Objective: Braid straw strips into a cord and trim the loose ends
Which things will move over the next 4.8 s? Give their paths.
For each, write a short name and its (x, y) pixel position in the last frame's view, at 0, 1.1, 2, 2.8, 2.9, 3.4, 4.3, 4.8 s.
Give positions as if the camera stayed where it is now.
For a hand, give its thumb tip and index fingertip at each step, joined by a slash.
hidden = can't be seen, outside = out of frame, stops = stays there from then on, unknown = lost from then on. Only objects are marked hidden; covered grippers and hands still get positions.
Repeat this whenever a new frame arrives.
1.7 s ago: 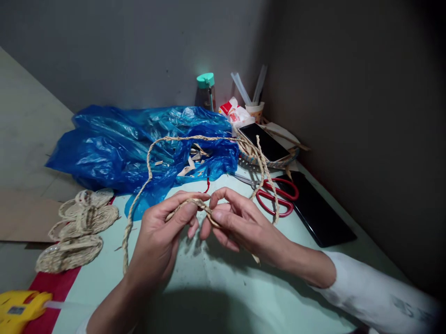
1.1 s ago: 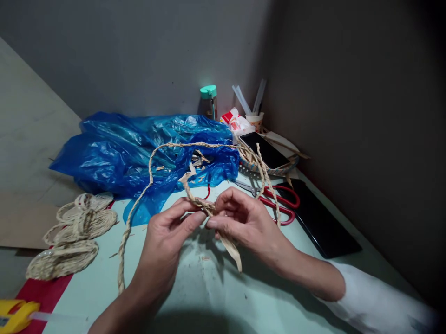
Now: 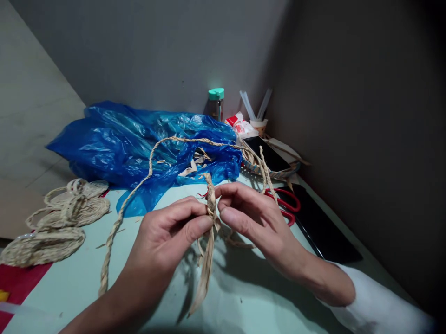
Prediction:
short twisted straw piece: (211, 210) (225, 216) (222, 207) (215, 206) (214, 201) (200, 226) stops
left hand: (216, 216)/(223, 225) (224, 228)/(219, 251) (213, 218)/(217, 233) (206, 215)/(206, 236) (205, 212)/(205, 233) (192, 222)/(187, 217) (189, 155)/(195, 152) (191, 139)/(190, 137)
right hand: (218, 208)/(211, 202) (224, 200)/(241, 214) (224, 185)/(238, 202) (219, 184)/(228, 201) (219, 175)/(224, 189) (211, 164)/(205, 162) (222, 154)/(219, 159) (210, 145)/(202, 146)

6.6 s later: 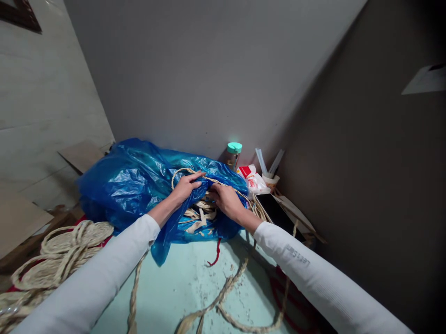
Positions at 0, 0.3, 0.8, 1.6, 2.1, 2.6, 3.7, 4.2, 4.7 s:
long braided straw cord: (210, 179) (210, 180) (211, 180) (209, 181) (210, 199) stops
wide dried corn husk strip: hidden hidden hidden (231, 183) (267, 207) (262, 240) (256, 326) (253, 298) (266, 301)
left hand: (205, 179)/(206, 173) (204, 178)/(205, 173) (204, 178)/(204, 173) (204, 180)/(204, 175) (213, 230)/(223, 202) (214, 219)/(219, 208) (270, 290)/(260, 297) (260, 269)/(251, 269) (269, 279)/(261, 277)
right hand: (213, 194)/(211, 194) (220, 193)/(219, 192) (216, 198)/(211, 195) (257, 171)/(257, 175) (308, 183)/(306, 188) (310, 238)/(296, 230) (277, 269)/(274, 271) (270, 295)/(253, 279) (283, 285)/(275, 282)

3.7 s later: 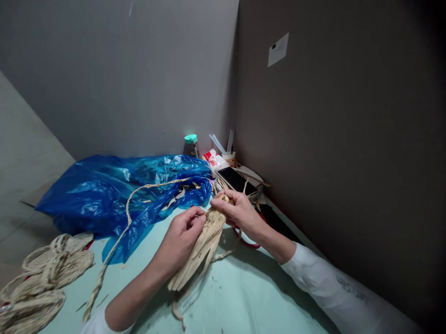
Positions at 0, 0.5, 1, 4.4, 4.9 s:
short twisted straw piece: (177, 304) (177, 304) (177, 304) (170, 213) (178, 230)
wide dried corn husk strip: (203, 241) (198, 225) (204, 222) (221, 227) outside
left hand: (209, 217)/(208, 226) (199, 206)/(199, 211) (200, 206)/(202, 210) (175, 212)/(174, 207) (186, 220)/(184, 215)
right hand: (211, 202)/(216, 207) (204, 216)/(197, 215) (211, 207)/(213, 211) (233, 234)/(225, 233) outside

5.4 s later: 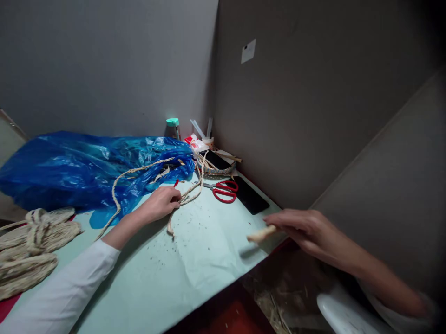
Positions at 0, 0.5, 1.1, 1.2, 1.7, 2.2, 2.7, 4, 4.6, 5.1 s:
short twisted straw piece: (174, 209) (166, 219) stops
wide dried corn husk strip: (265, 233) (260, 232) (174, 186) (179, 186) (176, 189) (182, 190) (181, 192) (181, 195) (182, 199) (183, 202)
left hand: (179, 203)/(179, 206) (172, 214)/(176, 217) (171, 174)/(171, 174) (173, 175)/(174, 175) (178, 181)/(177, 179) (179, 178)/(181, 175) (180, 182)/(177, 178) (183, 186)/(183, 177) (186, 189)/(183, 183) (186, 192)/(182, 186)
right hand: (282, 227)/(266, 226) (258, 229)/(254, 239) (174, 175)/(176, 181) (180, 174)/(182, 179) (175, 187)/(176, 183) (181, 180)/(177, 180) (178, 184)/(176, 183) (181, 191)/(176, 187) (180, 193)/(176, 190) (181, 194)/(177, 192)

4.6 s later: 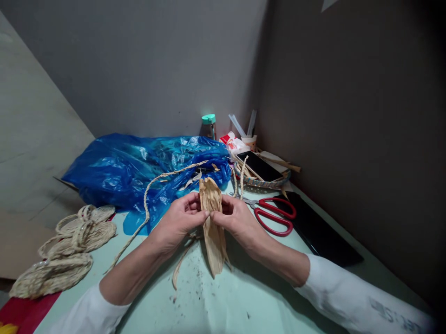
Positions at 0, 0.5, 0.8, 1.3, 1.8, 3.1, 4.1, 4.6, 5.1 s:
wide dried corn husk strip: (213, 225) (214, 227) (213, 232) (213, 228) (215, 218) (189, 207) (205, 220) (207, 225) (204, 222)
left hand: (219, 212)/(215, 199) (218, 214)/(213, 204) (214, 213)/(216, 198) (211, 203)/(215, 189) (209, 200)/(209, 203) (190, 188)/(180, 197) (217, 212)/(211, 204) (216, 216)/(215, 208) (210, 198)/(206, 206)
right hand: (210, 216)/(206, 208) (212, 214)/(206, 211) (210, 216)/(200, 209) (212, 210)/(211, 211) (207, 207)/(210, 212) (200, 220)/(200, 221) (207, 215)/(210, 222) (211, 219)/(211, 223) (207, 212)/(206, 224)

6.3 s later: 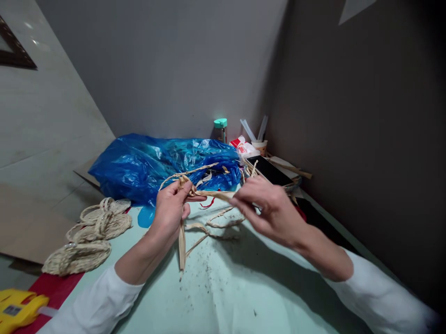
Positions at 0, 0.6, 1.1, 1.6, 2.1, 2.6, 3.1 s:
wide dried corn husk strip: (195, 193) (214, 229) (211, 218) (212, 219) (220, 217) (225, 200) (228, 197)
left hand: (194, 181)/(192, 187) (226, 197)/(223, 206) (218, 194)/(225, 196) (222, 197)/(228, 207) (225, 207)/(238, 207) (225, 204)/(228, 203) (226, 206)/(224, 211)
right hand: (233, 202)/(238, 214) (218, 218)/(212, 209) (223, 203)/(213, 202) (223, 208)/(218, 206) (225, 203)/(218, 211) (229, 200)/(220, 211) (228, 199)/(231, 219)

